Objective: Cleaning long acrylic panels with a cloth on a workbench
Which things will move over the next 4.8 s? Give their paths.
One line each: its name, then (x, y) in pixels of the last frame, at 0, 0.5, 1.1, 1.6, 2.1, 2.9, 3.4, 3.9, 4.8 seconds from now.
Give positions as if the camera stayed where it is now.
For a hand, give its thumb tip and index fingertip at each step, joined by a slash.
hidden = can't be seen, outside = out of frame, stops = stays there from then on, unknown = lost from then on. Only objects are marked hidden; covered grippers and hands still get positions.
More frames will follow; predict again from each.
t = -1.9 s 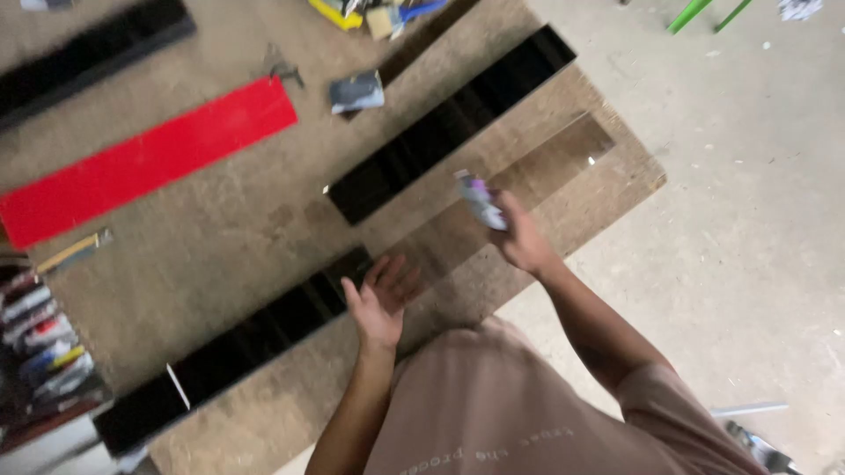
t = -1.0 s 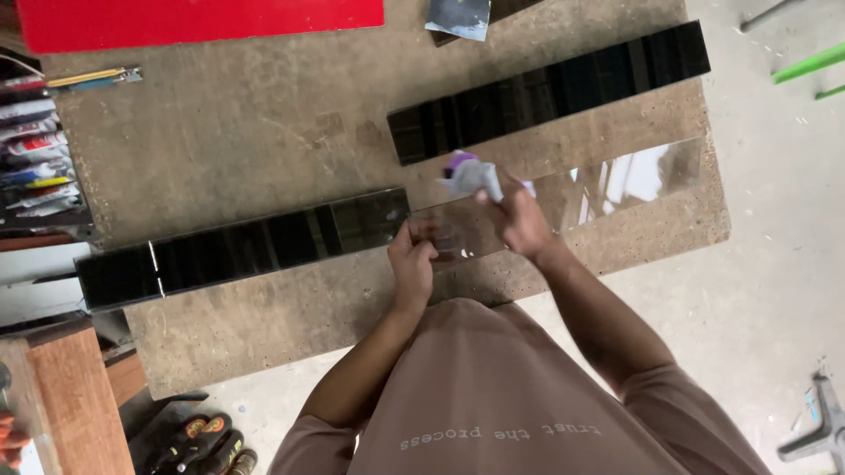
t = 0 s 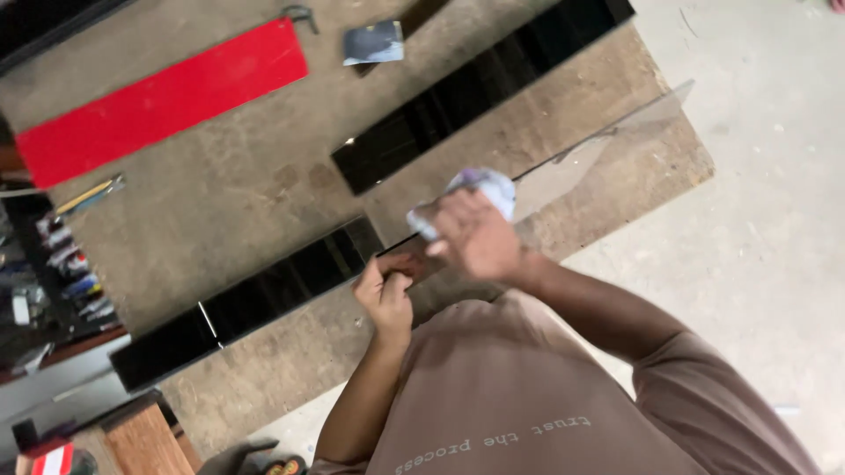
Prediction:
white and purple cloth: (469, 198) (680, 92) (764, 78) (411, 248) (383, 264) (380, 292) (601, 158) (625, 142) (519, 191)
long smoked transparent acrylic panel: (531, 187) (548, 187) (481, 219) (494, 209) (472, 223) (472, 228) (473, 229) (485, 223) (476, 220)
left hand: (408, 268)/(410, 262) (410, 274)/(404, 257) (360, 305)/(354, 293) (327, 271)/(356, 271) (315, 271)/(354, 261) (321, 277)/(352, 269) (339, 289)/(351, 291) (337, 282)/(345, 286) (337, 282)/(346, 286)
right hand: (424, 261)/(432, 229) (650, 115)/(639, 109) (796, 70)/(777, 65) (391, 289)/(383, 263) (374, 305)/(365, 267) (368, 348)/(355, 312) (567, 164)/(584, 144) (591, 142)/(608, 127) (509, 215)/(499, 180)

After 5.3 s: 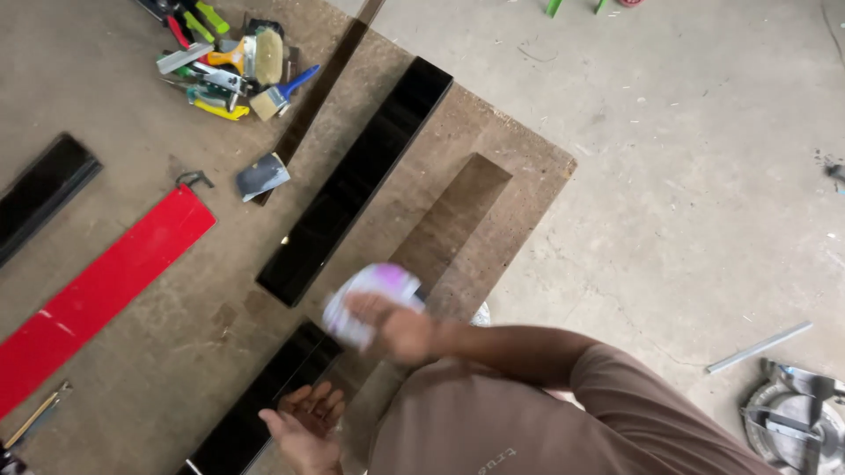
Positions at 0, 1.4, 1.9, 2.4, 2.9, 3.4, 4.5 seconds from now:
white and purple cloth: (372, 301) (462, 223) (512, 158) (433, 244) (322, 404) (348, 364) (370, 287)
long smoked transparent acrylic panel: (399, 285) (401, 285) (404, 284) (420, 276) (420, 264) (414, 269) (374, 276)
left hand: (262, 409)/(303, 405) (280, 402)/(303, 400) (272, 410)/(295, 406) (296, 411)/(316, 407) (319, 388)/(336, 387) (319, 390)/(335, 384) (285, 413)/(306, 380)
right hand: (367, 341)/(354, 303) (465, 241)/(446, 233) (522, 166)/(504, 159) (446, 268)/(422, 257) (330, 424)/(305, 419) (358, 382)/(335, 374) (386, 287)/(367, 285)

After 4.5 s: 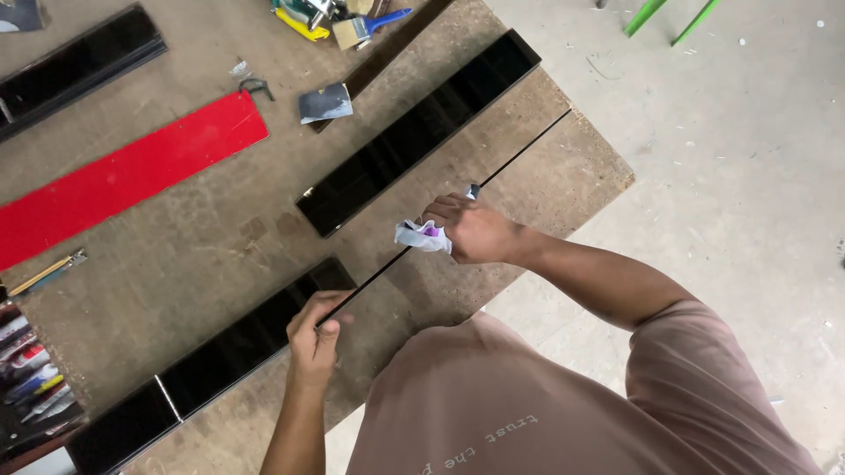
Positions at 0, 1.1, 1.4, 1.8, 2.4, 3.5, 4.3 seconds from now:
white and purple cloth: (428, 232) (350, 304) (413, 263) (506, 177) (542, 143) (351, 315) (422, 309)
long smoked transparent acrylic panel: (445, 219) (432, 219) (443, 229) (462, 233) (463, 223) (440, 239) (443, 234)
left hand: (333, 323)/(351, 301) (329, 318)/(339, 310) (317, 327)/(347, 322) (330, 333)/(357, 338) (329, 324)/(358, 329) (285, 337)/(327, 312) (321, 323)/(352, 317)
right hand: (443, 237)/(426, 229) (353, 346)/(319, 332) (402, 301)/(380, 268) (499, 180)/(490, 181) (508, 135)/(515, 123) (336, 368)/(335, 341) (421, 349)/(419, 330)

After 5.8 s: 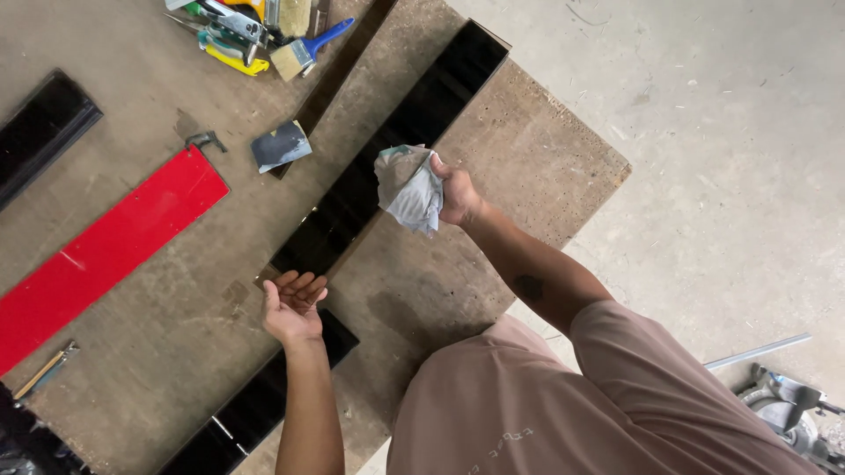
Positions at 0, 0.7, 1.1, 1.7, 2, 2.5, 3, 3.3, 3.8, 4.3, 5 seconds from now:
white and purple cloth: (409, 187) (426, 198) (468, 260) (409, 378) (375, 401) (373, 418) (386, 423) (398, 414) (388, 436) (412, 401) (478, 346)
long smoked transparent acrylic panel: (389, 161) (388, 160) (372, 179) stops
long smoked transparent acrylic panel: (248, 412) (248, 412) (248, 412) (248, 412) (253, 415) (253, 414) (254, 408) (256, 402) (282, 398) (433, 310) (493, 290)
left hand: (265, 283)/(293, 275) (261, 277)/(293, 271) (229, 288)/(241, 287) (183, 458)/(173, 454) (206, 441)/(192, 433) (188, 425)/(188, 425) (188, 423)/(193, 424) (182, 418)/(189, 430) (175, 422)/(186, 438) (355, 316)/(368, 327) (256, 404)/(260, 366)
right hand: (426, 148)/(404, 161) (436, 164)/(421, 181) (477, 226)/(460, 240) (397, 338)/(396, 356) (366, 369)/(371, 379) (358, 390)/(368, 397) (370, 395)/(382, 393) (386, 389)/(398, 387) (368, 411)/(373, 405) (403, 362)/(396, 352) (485, 308)/(467, 308)

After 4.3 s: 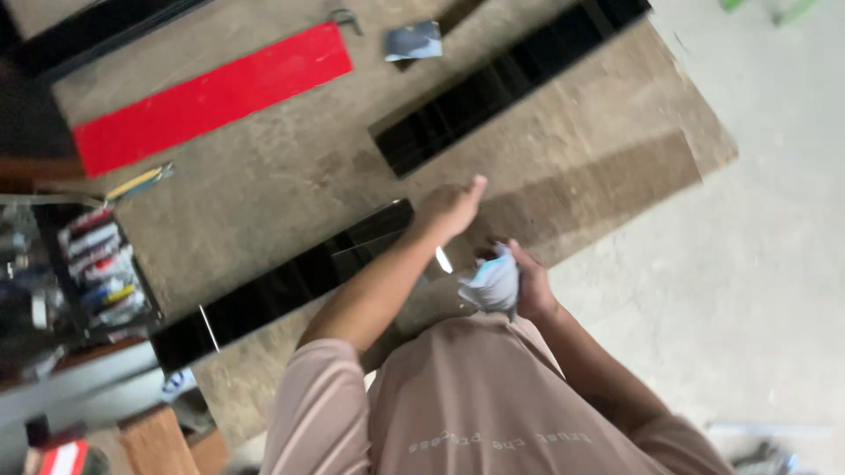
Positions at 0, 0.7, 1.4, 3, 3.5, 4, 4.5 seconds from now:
white and purple cloth: (491, 282) (560, 260) (555, 274) (571, 169) (596, 143) (557, 175) (491, 222)
long smoked transparent acrylic panel: (522, 220) (594, 206) (517, 215) (508, 218) (501, 226) (492, 229) (500, 218)
left hand: (477, 173)/(468, 205) (366, 220)/(361, 207) (394, 260)/(421, 255) (372, 268)/(404, 267) (370, 262)/(399, 266) (363, 260)/(393, 265) (359, 261)/(396, 262)
right hand: (500, 238)/(486, 237) (580, 223)/(562, 219) (552, 234)/(547, 242) (561, 179)/(558, 181) (584, 162)/(577, 145) (573, 182)/(561, 159) (524, 264)/(492, 222)

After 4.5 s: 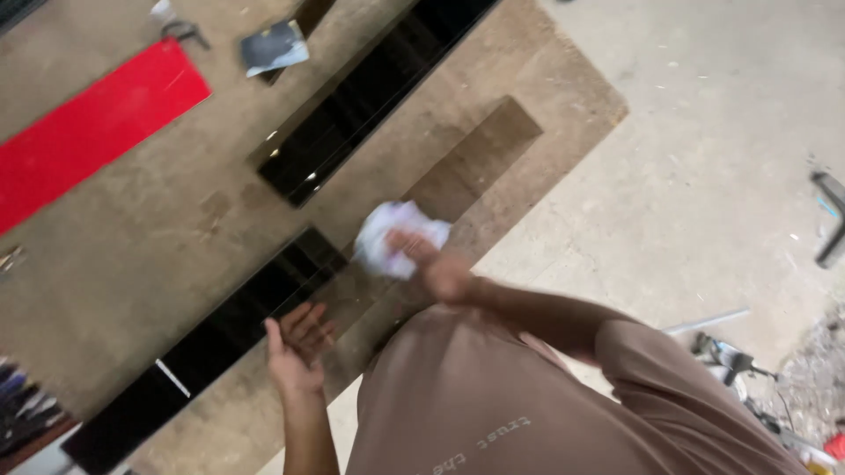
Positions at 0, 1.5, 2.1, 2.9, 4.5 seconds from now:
white and purple cloth: (400, 239) (429, 243) (548, 108) (357, 298) (571, 98)
long smoked transparent acrylic panel: (412, 227) (421, 252) (428, 235) (438, 210) (450, 208)
left hand: (260, 326)/(306, 310) (334, 342)/(329, 365) (316, 352)/(320, 334) (288, 309)/(319, 297) (300, 315)/(327, 322)
right hand: (443, 275)/(401, 239) (426, 251)/(433, 242) (549, 115)/(548, 100) (346, 351)/(328, 315) (571, 116)/(553, 97)

